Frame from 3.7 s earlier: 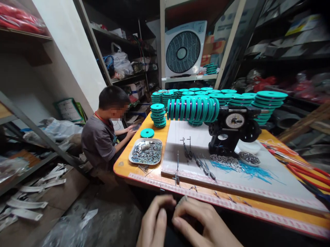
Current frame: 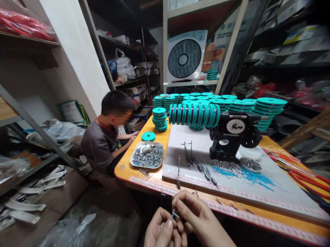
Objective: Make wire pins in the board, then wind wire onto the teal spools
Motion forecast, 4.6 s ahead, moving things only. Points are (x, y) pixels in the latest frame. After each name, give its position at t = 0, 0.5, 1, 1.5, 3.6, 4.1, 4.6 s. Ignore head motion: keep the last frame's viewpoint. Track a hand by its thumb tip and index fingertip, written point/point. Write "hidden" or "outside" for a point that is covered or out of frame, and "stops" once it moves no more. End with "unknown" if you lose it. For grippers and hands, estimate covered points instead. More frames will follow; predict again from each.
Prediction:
thin line rig with dark sinker: (174, 217) (170, 221) (170, 226) (167, 205) (164, 197) stops
thin line rig with dark sinker: (178, 176) (178, 176) (178, 176) (178, 176) (185, 178) (184, 176) (181, 176)
right hand: (174, 201)/(172, 208) (171, 212)/(171, 217) (172, 207)/(172, 213) (184, 174)/(180, 167) (186, 160)/(183, 172) (188, 150)/(190, 162) (184, 137)/(190, 151)

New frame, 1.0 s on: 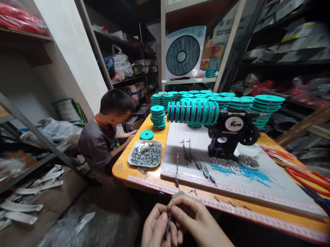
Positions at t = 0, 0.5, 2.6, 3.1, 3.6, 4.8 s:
thin line rig with dark sinker: (168, 225) (165, 204) (162, 196) stops
thin line rig with dark sinker: (177, 174) (177, 174) (183, 176) (182, 174) (179, 174) hidden
left hand: (168, 210)/(173, 219) (166, 205)/(168, 212) unknown
right hand: (170, 206)/(170, 212) (182, 173)/(178, 166) (185, 159)/(181, 171) (187, 148)/(188, 161) (183, 136)/(189, 150) (183, 134)/(184, 145)

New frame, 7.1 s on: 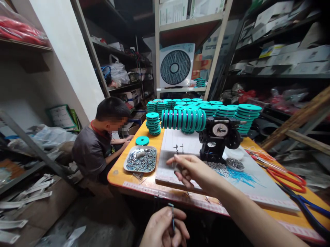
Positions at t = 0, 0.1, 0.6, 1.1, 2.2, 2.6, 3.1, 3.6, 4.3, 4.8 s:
thin line rig with dark sinker: (173, 220) (172, 220) (170, 213) (177, 169) (173, 211) (171, 206) (171, 202) (171, 198) stops
thin line rig with dark sinker: (179, 158) (179, 158) (179, 158) (179, 158) (179, 158) (179, 158) (181, 161) (184, 165) (185, 183) (186, 181)
left hand: (176, 208)/(186, 218) (174, 210)/(183, 222) (171, 209)/(177, 227) (179, 157)/(184, 164) (173, 200)/(181, 203) (176, 202)/(176, 209) unknown
right hand: (174, 155)/(168, 164) (172, 170)/(169, 179) (172, 203)/(172, 212) (184, 159)/(189, 170) (173, 163)/(171, 173) (174, 200)/(173, 205) (178, 141)/(175, 140) (187, 142)/(181, 153) (186, 159)/(186, 168) (188, 159)/(187, 169)

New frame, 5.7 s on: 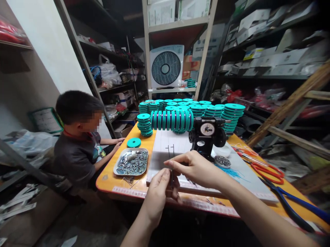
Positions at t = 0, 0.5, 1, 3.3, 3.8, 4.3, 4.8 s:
thin line rig with dark sinker: (171, 178) (167, 173) (165, 187) hidden (171, 175) (172, 216) (171, 221)
left hand: (171, 170)/(177, 177) (167, 172)/(173, 182) (168, 179)/(168, 199) (167, 205)/(168, 197) (173, 166)/(178, 175) (172, 189)/(181, 200) (171, 206)/(181, 210)
right hand: (171, 164)/(178, 177) (170, 150)/(173, 163) (167, 152)/(170, 164) (179, 235)/(170, 224) (178, 152)/(172, 159) (172, 145)/(175, 153) (171, 149)/(167, 157)

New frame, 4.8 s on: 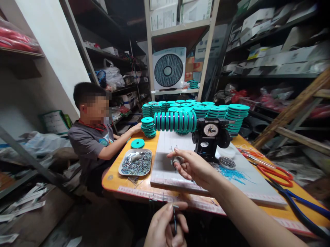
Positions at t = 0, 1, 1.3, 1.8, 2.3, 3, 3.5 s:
thin line rig with dark sinker: (175, 220) (171, 173) (171, 167) (174, 206) (169, 215) (165, 204) hidden
left hand: (175, 205)/(185, 209) (171, 158)/(176, 159) (175, 157)/(178, 166) (176, 184)/(181, 197) (171, 199)/(174, 204) (166, 206)/(166, 195) (164, 180)/(166, 169)
right hand: (174, 149)/(170, 157) (180, 176)/(184, 185) (175, 140)/(170, 150) (175, 137)/(177, 146) (170, 173)/(169, 181) (171, 143)/(170, 141) (179, 150)/(177, 164)

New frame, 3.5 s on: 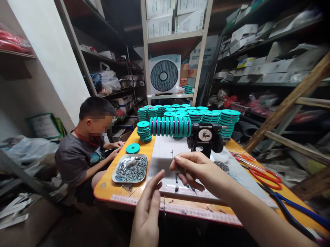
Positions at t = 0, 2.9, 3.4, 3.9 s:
thin line rig with dark sinker: (176, 180) (171, 185) stops

